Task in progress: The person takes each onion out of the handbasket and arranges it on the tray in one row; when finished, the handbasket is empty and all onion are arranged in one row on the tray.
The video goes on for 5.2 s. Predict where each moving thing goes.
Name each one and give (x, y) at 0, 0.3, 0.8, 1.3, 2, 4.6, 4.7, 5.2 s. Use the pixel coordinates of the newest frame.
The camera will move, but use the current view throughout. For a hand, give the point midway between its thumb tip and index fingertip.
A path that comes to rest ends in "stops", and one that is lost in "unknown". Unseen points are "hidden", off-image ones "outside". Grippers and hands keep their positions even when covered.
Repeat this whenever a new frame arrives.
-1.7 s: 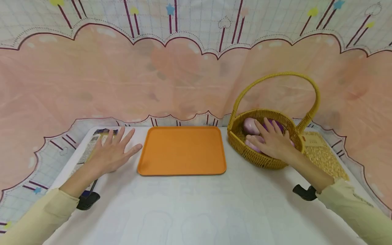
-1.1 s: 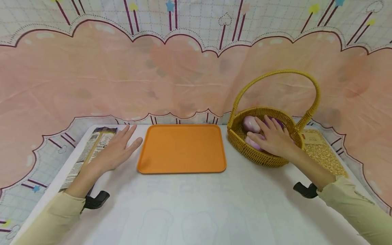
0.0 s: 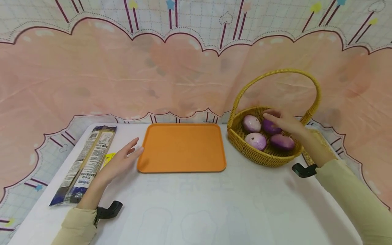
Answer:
dark purple onion: (272, 126) (272, 126) (272, 126) (272, 126) (272, 126) (270, 122) (271, 120) (269, 114)
left hand: (137, 143) (138, 145) (141, 149) (143, 154) stops
right hand: (259, 113) (261, 110) (265, 113) (265, 111) (263, 118) (259, 113) (260, 112) (258, 104)

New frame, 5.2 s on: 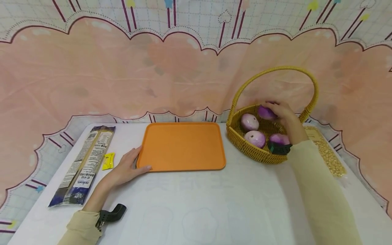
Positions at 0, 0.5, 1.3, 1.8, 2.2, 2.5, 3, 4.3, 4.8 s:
dark purple onion: (268, 112) (263, 105) (263, 108) (258, 116) (252, 120) (246, 124) (236, 131) (211, 139) (206, 139)
right hand: (256, 102) (253, 96) (256, 96) (250, 105) (245, 110) (240, 113) (228, 120) (202, 131) (196, 132)

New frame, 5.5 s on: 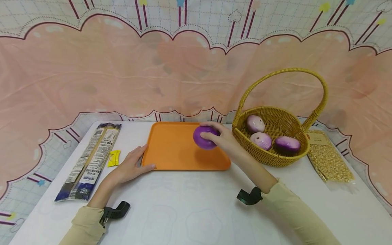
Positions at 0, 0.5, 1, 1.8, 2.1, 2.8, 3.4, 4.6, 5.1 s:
dark purple onion: (206, 137) (200, 137) (194, 135) (174, 126) (168, 123) (161, 123) (160, 124) (162, 130) (162, 130)
right hand: (196, 129) (190, 129) (183, 127) (164, 119) (158, 117) (152, 117) (152, 117) (170, 115) (217, 131)

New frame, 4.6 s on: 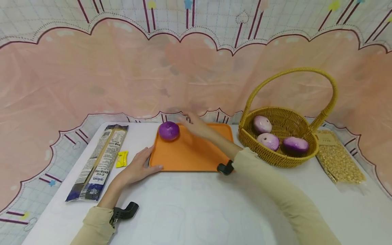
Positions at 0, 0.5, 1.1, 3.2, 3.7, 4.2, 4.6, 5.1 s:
right hand: (176, 116) (224, 132) (248, 135) (262, 108) (261, 113) unknown

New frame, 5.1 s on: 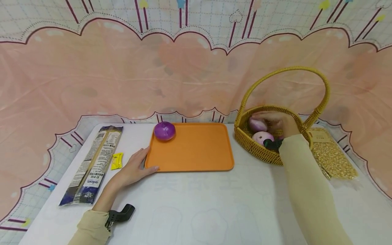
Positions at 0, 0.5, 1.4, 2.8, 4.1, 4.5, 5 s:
pale purple onion: (258, 125) (259, 124) (261, 117) (263, 116) (259, 126) (249, 129) (234, 130)
right hand: (247, 117) (247, 118) (250, 111) (251, 111) (246, 124) (237, 127) (220, 129)

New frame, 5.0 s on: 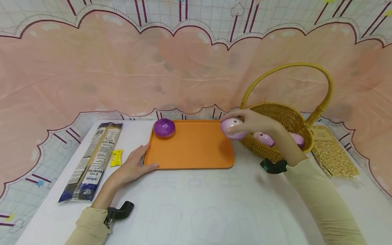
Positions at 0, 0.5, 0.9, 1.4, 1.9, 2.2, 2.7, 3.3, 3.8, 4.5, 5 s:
pale purple onion: (234, 128) (224, 126) (213, 126) (201, 124) (191, 121) (188, 122) (185, 124) (185, 123) (184, 124) stops
right hand: (220, 127) (210, 123) (200, 122) (188, 119) (179, 117) (176, 118) (174, 118) (175, 117) (173, 118) (173, 119) (175, 116)

